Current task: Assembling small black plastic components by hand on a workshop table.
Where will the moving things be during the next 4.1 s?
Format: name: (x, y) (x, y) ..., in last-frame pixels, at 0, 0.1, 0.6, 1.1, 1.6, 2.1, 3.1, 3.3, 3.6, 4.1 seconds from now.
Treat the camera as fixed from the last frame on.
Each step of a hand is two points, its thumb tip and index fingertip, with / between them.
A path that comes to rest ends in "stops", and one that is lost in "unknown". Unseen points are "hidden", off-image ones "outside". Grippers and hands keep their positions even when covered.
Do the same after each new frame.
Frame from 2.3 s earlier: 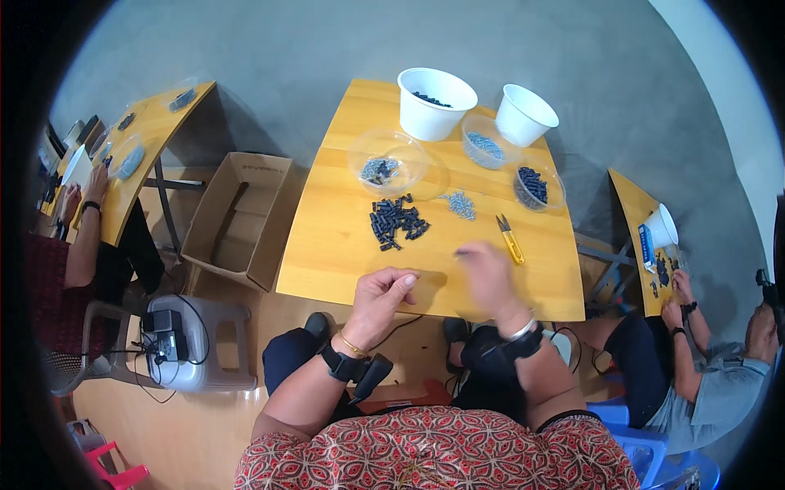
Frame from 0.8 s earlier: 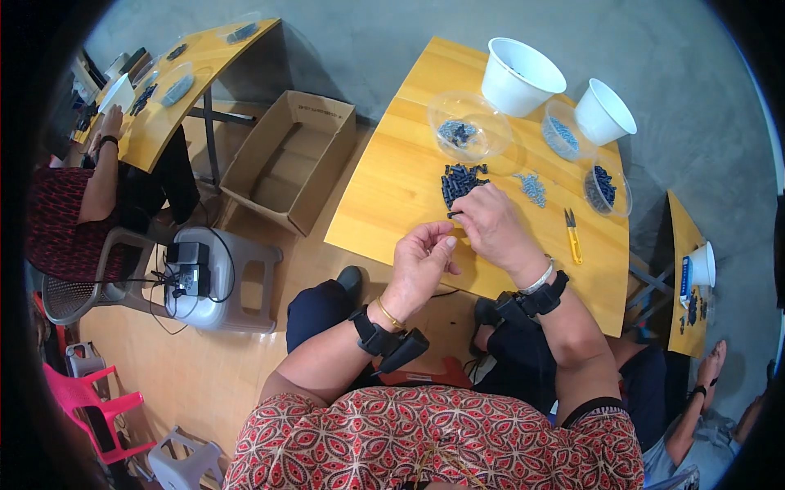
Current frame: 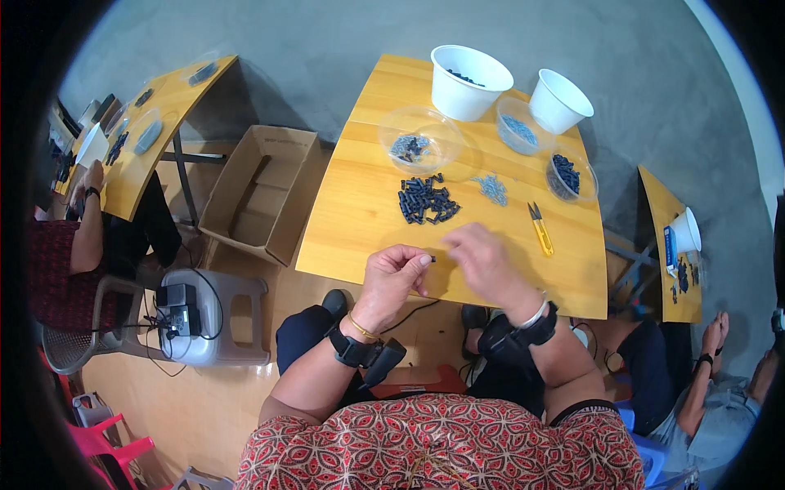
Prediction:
right hand: (456, 254)/(452, 246) (492, 227)/(487, 218) (502, 218)/(494, 208) (499, 218)/(495, 211) (487, 219)/(486, 215) (448, 253)/(447, 251) (426, 290)/(434, 244) (428, 291)/(435, 247) (472, 229)/(471, 221) (453, 221)/(454, 215)

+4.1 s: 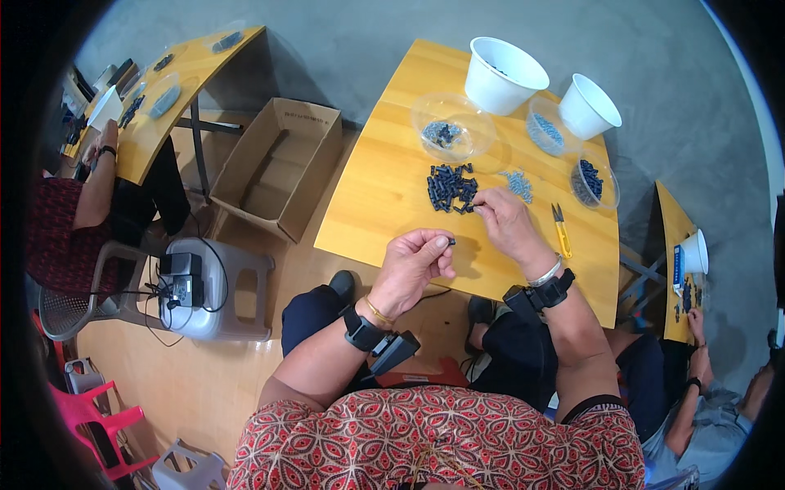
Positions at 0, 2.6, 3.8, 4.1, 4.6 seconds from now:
small black plastic tube: (472, 205) hidden (466, 249) (464, 245) hidden
left hand: (440, 240)/(449, 240) (443, 239)/(452, 243) (451, 246)/(457, 249) (461, 252)/(461, 247) (460, 261)/(461, 256)

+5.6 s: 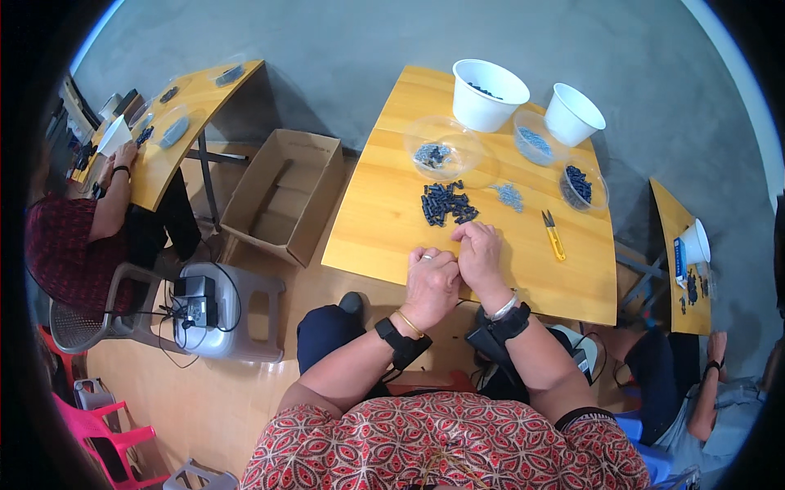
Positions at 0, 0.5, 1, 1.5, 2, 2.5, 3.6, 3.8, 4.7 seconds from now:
left hand: (452, 278)/(455, 279) (449, 276)/(452, 277) (452, 253)/(450, 258) (449, 252)/(456, 258) (451, 253)/(455, 255) (454, 258)/(460, 261) (458, 268)/(462, 270) (451, 264)/(454, 265) (444, 263)/(445, 250)
right hand: (466, 239)/(457, 240) (462, 241)/(457, 248) (477, 235)/(474, 229) (467, 255)/(468, 249) (474, 252)/(472, 237) (599, 174)/(601, 167) (526, 192)/(524, 189) (494, 211)/(489, 207) (457, 256)/(454, 251)

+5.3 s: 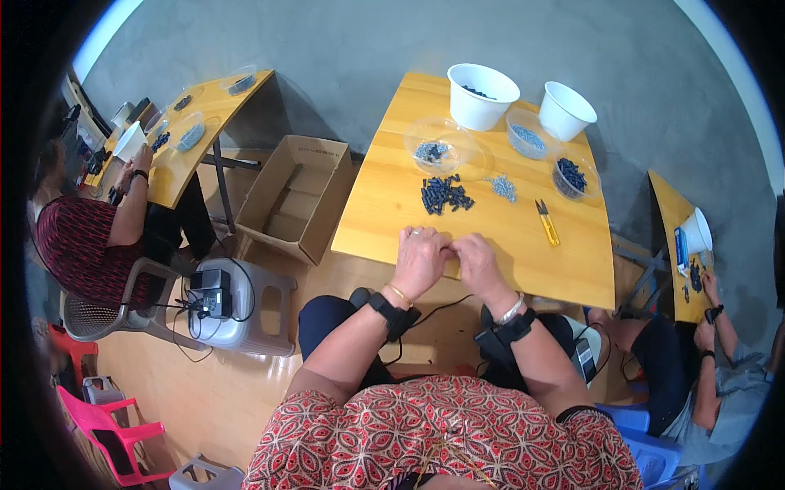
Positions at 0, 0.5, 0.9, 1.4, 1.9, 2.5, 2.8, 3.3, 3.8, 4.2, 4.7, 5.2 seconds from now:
small black plastic cap: (452, 248) (456, 260) (473, 303) (481, 304) (471, 293) (470, 297) (473, 297) (469, 290) (466, 283) (467, 278) (442, 253) (430, 249)
tiny light blue insert: hidden hidden (497, 308) (486, 308) (486, 299) (487, 298) hidden hidden hidden hidden (444, 253) (434, 249)
left hand: (445, 254)/(445, 250) (449, 265)/(451, 260) (457, 311)/(469, 298) (466, 307)/(477, 298) (470, 305)/(477, 288) (467, 307)/(475, 297) (464, 305)/(475, 298) (462, 304)/(471, 302) (464, 294)/(473, 286) (464, 284)/(471, 278) (436, 257)/(441, 250) (423, 254)/(430, 248)
right hand: (459, 254)/(454, 250) (483, 249)/(480, 245) (503, 309)/(503, 301) (488, 310)/(490, 306) (493, 303)/(491, 295) (498, 301)/(494, 298) (492, 302)/(486, 301) (485, 309)/(477, 304) (486, 304)/(474, 283) (475, 287)/(474, 281) (462, 214)/(460, 208) (461, 225)/(462, 224)

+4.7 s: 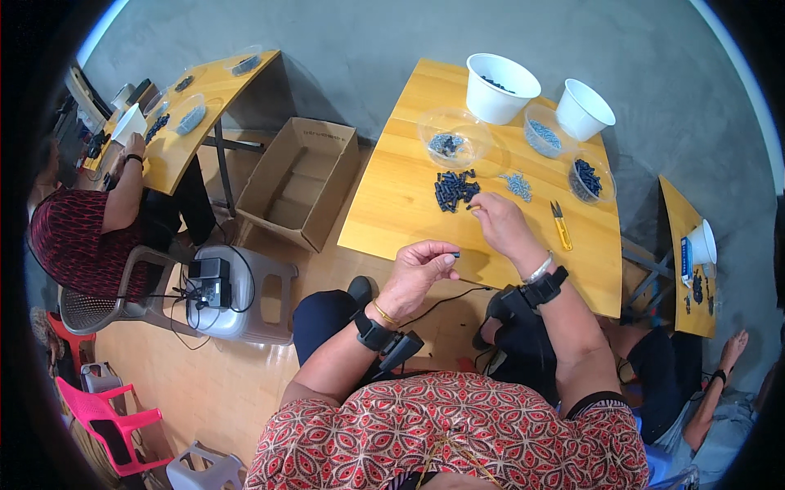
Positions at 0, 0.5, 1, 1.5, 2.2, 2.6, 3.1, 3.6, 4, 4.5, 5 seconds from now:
small black plastic cap: (455, 255) (443, 250) (442, 251) (445, 252) (445, 254) (448, 253) (463, 272) (479, 294) (481, 302) (494, 312) (502, 315)
tiny light blue insert: (457, 255) (447, 250) (445, 251) (447, 253) (447, 254) (451, 253) (468, 272) hidden hidden hidden hidden
small black plastic tube: (470, 206) (479, 214) (489, 222) (503, 223) (520, 225) (519, 230) (499, 255) (488, 292) (488, 304) (497, 308) (509, 311)
left hand: (449, 259)/(455, 252) (436, 255)/(443, 249) (432, 255)/(441, 251) (435, 256)/(444, 253) (436, 257)/(444, 253) (437, 255)/(447, 251) (450, 275)/(464, 270) (464, 298)/(479, 292) (468, 304)/(481, 296) (488, 317)/(497, 311) (491, 316)/(501, 308)
right hand: (477, 213)/(475, 207) (475, 225)/(476, 223) (491, 231)/(488, 220) (500, 227)/(497, 219) (527, 210)/(526, 205) (521, 235)/(525, 230) (504, 265)/(505, 262) (495, 301)/(494, 295) (493, 314)/(494, 313) (501, 316)/(503, 318) (517, 320)/(518, 307)

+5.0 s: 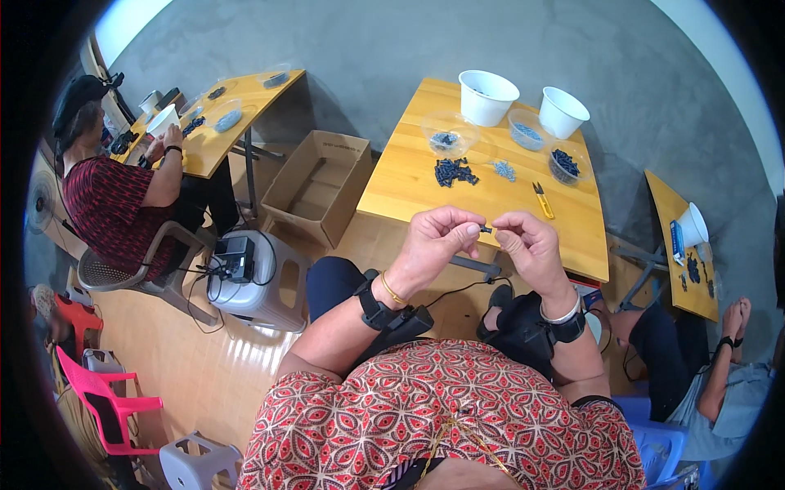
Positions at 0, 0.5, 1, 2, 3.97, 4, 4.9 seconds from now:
small black plastic cap: (482, 229) (482, 211) (477, 220) hidden (476, 207) (476, 207) hidden
small black plastic tube: (488, 230) (488, 215) (480, 222) hidden (482, 208) (482, 208) hidden
left hand: (473, 228)/(481, 225) (478, 217)/(483, 211) (474, 226)/(475, 220) (468, 229)/(469, 231) (471, 212)/(474, 209) (471, 212)/(473, 210) (448, 202)/(450, 202)
right hand: (495, 237)/(496, 229) (488, 222)/(490, 219) (484, 227)/(482, 224) (476, 205)/(473, 207) (494, 212)/(495, 204) (494, 213)/(494, 205) (548, 167)/(550, 160)

